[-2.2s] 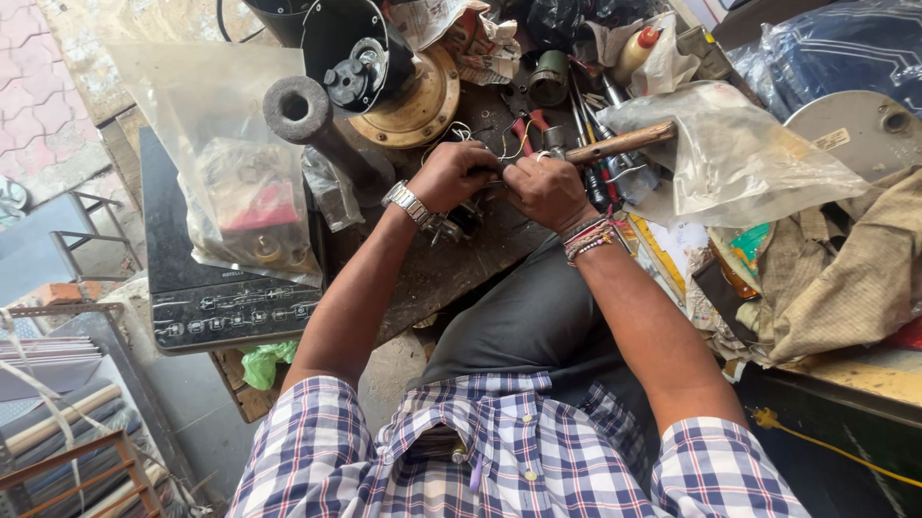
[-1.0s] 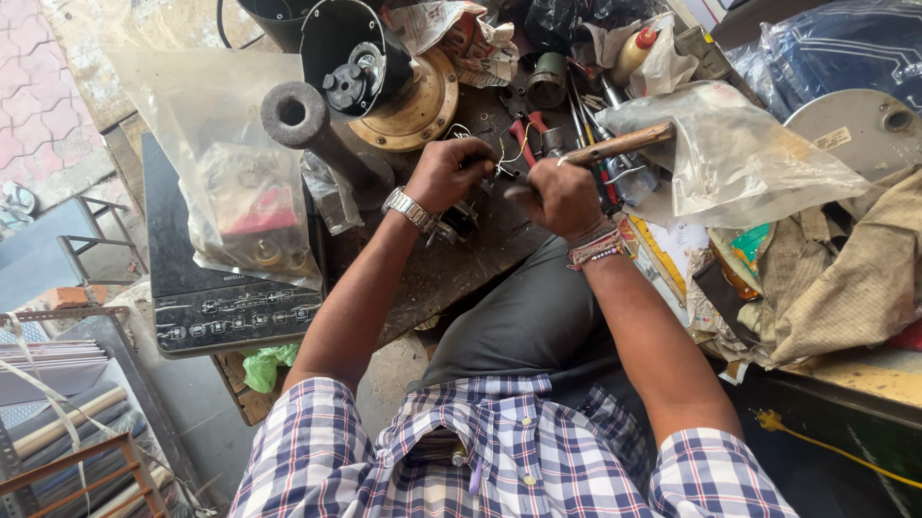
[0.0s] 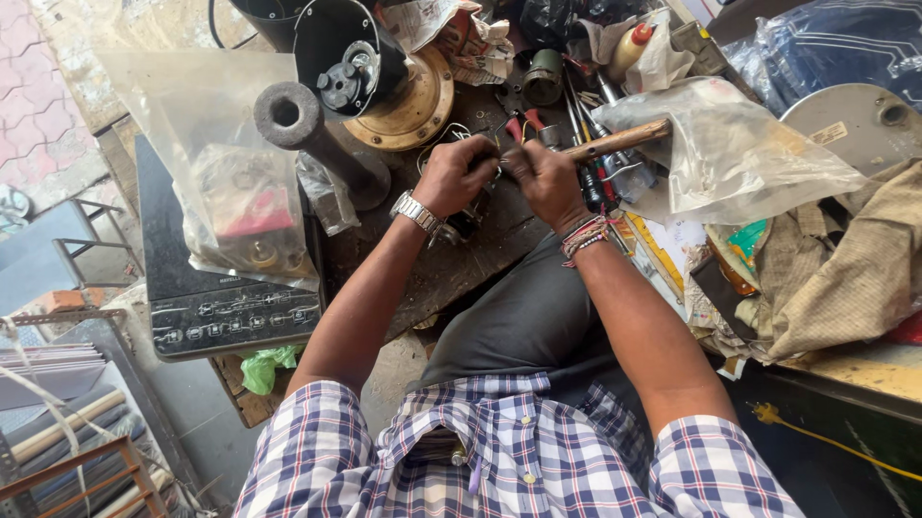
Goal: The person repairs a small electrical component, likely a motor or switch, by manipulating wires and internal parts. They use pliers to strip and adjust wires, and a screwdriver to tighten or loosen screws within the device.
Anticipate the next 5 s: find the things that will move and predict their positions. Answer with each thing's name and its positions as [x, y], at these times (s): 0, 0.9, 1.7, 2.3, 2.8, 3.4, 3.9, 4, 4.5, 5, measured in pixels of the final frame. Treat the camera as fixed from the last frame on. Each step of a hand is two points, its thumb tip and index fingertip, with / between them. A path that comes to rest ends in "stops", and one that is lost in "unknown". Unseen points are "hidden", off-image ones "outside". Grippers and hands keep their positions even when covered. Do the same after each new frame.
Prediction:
left hand: [492, 164]/[492, 156] [486, 151]/[488, 150] [491, 159]/[485, 153] [493, 158]/[487, 150] [478, 150]/[481, 154] [481, 156]/[485, 157] [470, 159]/[477, 153] [474, 164]/[480, 158] stops
right hand: [509, 156]/[526, 168] [499, 158]/[494, 147] [512, 156]/[507, 151] [508, 155]/[502, 150] [507, 163]/[501, 141] [535, 139]/[526, 134] [495, 191]/[523, 154] [488, 191]/[512, 152] [480, 185]/[504, 174] [489, 177]/[498, 168]

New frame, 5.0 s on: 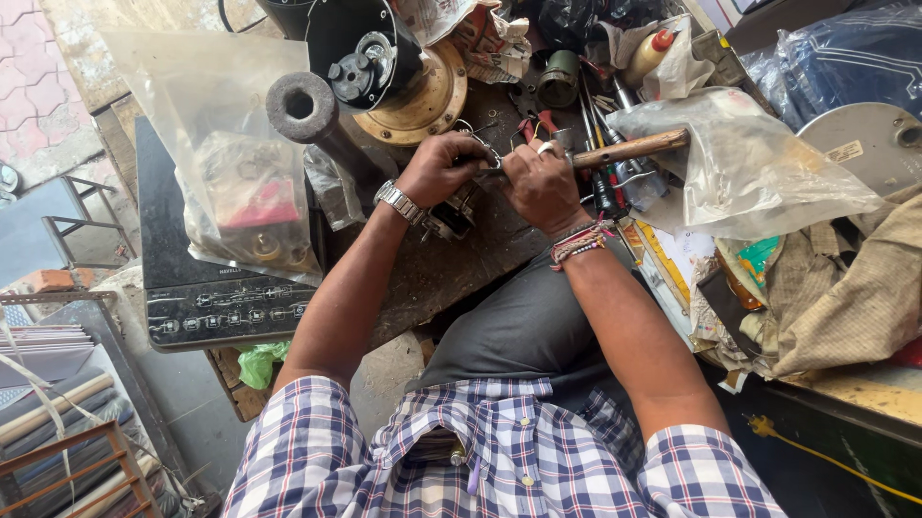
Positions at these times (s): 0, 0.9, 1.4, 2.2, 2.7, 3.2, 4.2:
small electric motor with wires: [455, 210] [466, 208] [474, 218] [474, 218] [467, 207] [464, 206] [473, 207]
left hand: [482, 166]/[489, 158] [490, 159]/[489, 152] [506, 172]/[495, 164] [504, 168]/[494, 163] [487, 147]/[487, 150] [487, 147]/[488, 150] [499, 153]/[496, 151]
right hand: [501, 175]/[510, 167] [527, 152]/[540, 157] [513, 155]/[514, 172] [583, 130]/[561, 159] [532, 149]/[519, 136] [512, 172]/[509, 142] [526, 163]/[520, 140]

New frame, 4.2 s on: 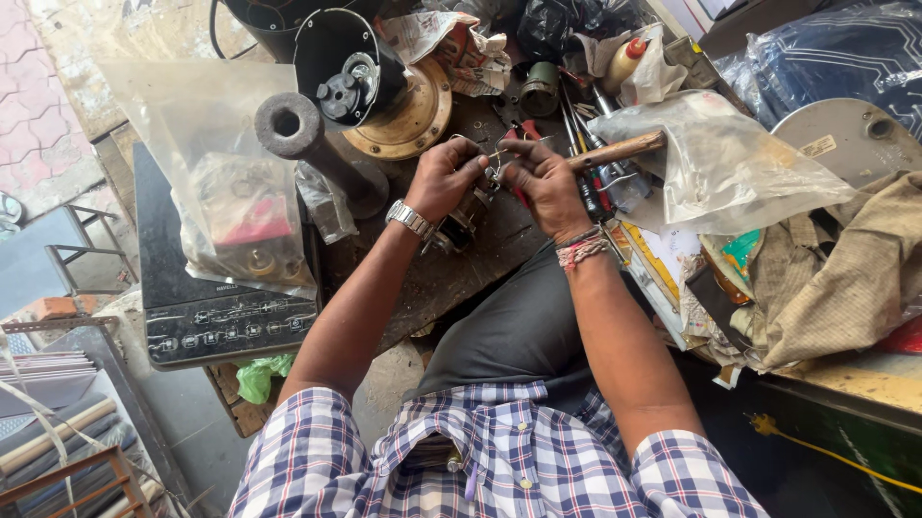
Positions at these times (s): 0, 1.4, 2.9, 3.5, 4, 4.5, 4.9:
crumpled newspaper: [451, 48] [451, 48] [451, 48] [451, 48] [451, 48] [447, 18] outside
left hand: [485, 161]/[483, 160] [469, 139]/[471, 137] [457, 131]/[451, 124] [457, 133]/[448, 122] [461, 131]/[449, 119] stops
right hand: [511, 169]/[505, 148] [553, 131]/[549, 123] [526, 164]/[533, 127] [586, 150]/[634, 118] [553, 141]/[561, 115] [492, 65]/[480, 38] [504, 62]/[464, 19]

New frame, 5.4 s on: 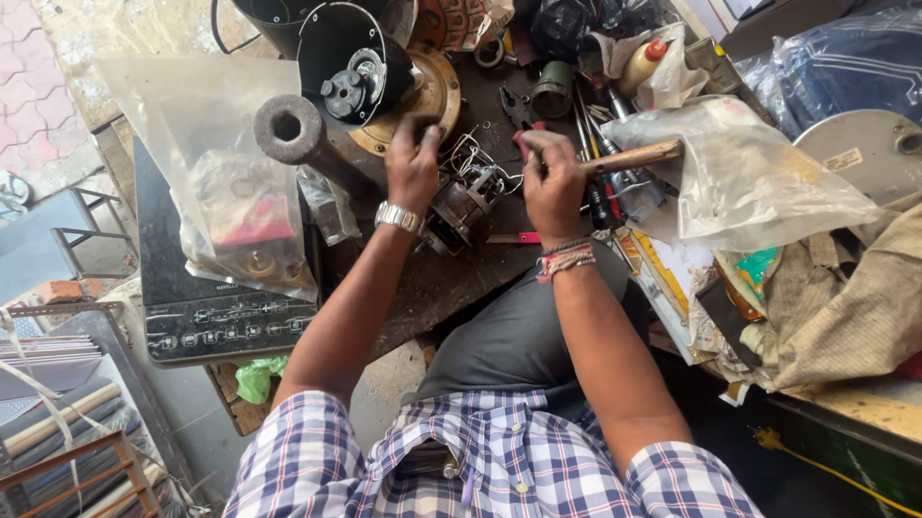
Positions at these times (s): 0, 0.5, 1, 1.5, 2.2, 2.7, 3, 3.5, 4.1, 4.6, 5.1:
small electric motor with wires: [462, 206] [462, 206] [462, 206] [462, 206] [468, 199] [441, 214] [444, 211] [454, 199] stops
wooden-handled hammer: [617, 161] [617, 161] [617, 161] [617, 161] [617, 161] [617, 161] [617, 161] [614, 167] [633, 178] [574, 227] [572, 227]
black housing on round tan base: [376, 81] [371, 83] [338, 88] [320, 85] [331, 85] stops
black rod-shaped tool: [521, 192] [521, 192] [521, 192] [521, 192] [521, 192] [521, 192] [486, 207] [500, 211] stops
left hand: [432, 125]/[435, 116] [472, 65]/[467, 73] [441, 84]/[420, 82] [413, 101]/[408, 83] [480, 219]/[438, 163] [451, 237]/[402, 190] [453, 235]/[407, 189] [465, 227]/[425, 173] stops
right hand: [532, 154]/[526, 137] [550, 142]/[552, 124] [552, 143]/[555, 123] [559, 140]/[560, 125] [550, 153]/[551, 137] [519, 194]/[524, 175] [495, 223]/[501, 206] [593, 168]/[593, 149] [618, 191]/[631, 177] [565, 209]/[578, 199] [541, 175]/[551, 141]

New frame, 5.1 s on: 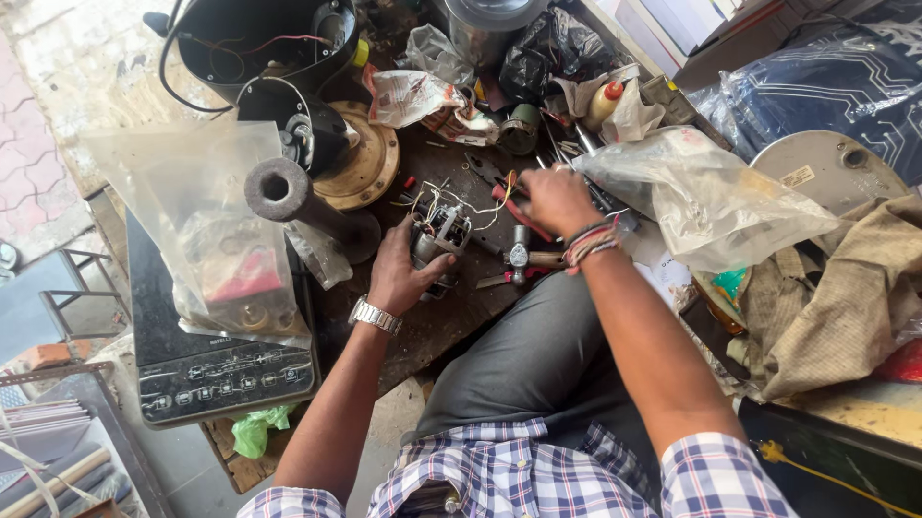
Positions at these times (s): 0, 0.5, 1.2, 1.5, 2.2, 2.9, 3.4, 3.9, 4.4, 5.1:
left hand: [452, 262]/[412, 211] [450, 261]/[410, 212] [451, 259]/[411, 212] [450, 263]/[413, 214] [465, 263]/[394, 197] [466, 258]/[401, 193] [465, 268]/[410, 195] stops
right hand: [521, 210]/[528, 178] [523, 146]/[501, 108] unknown

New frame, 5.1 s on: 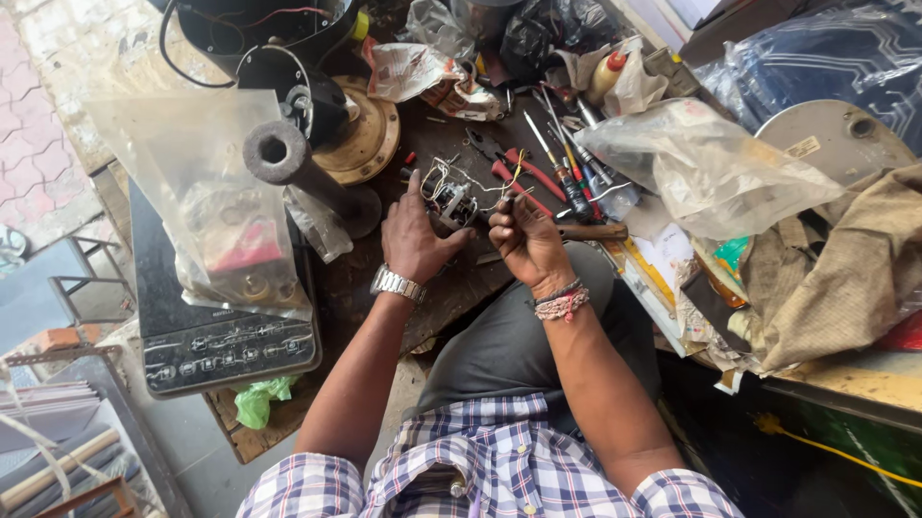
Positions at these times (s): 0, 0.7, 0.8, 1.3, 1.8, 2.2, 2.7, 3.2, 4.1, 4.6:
left hand: [468, 232]/[410, 165] [467, 230]/[408, 166] [467, 229]/[408, 166] [468, 228]/[408, 166] [465, 227]/[408, 165] [472, 227]/[408, 161] [467, 220]/[416, 175] [463, 218]/[456, 198] stops
right hand: [522, 195]/[510, 194] [471, 210]/[479, 204] [470, 208]/[479, 201] [472, 215]/[482, 192] [474, 211]/[473, 202] [548, 147]/[546, 137] [540, 130]/[543, 122] [488, 206]/[492, 197] [470, 212]/[470, 202] [472, 209]/[474, 200]

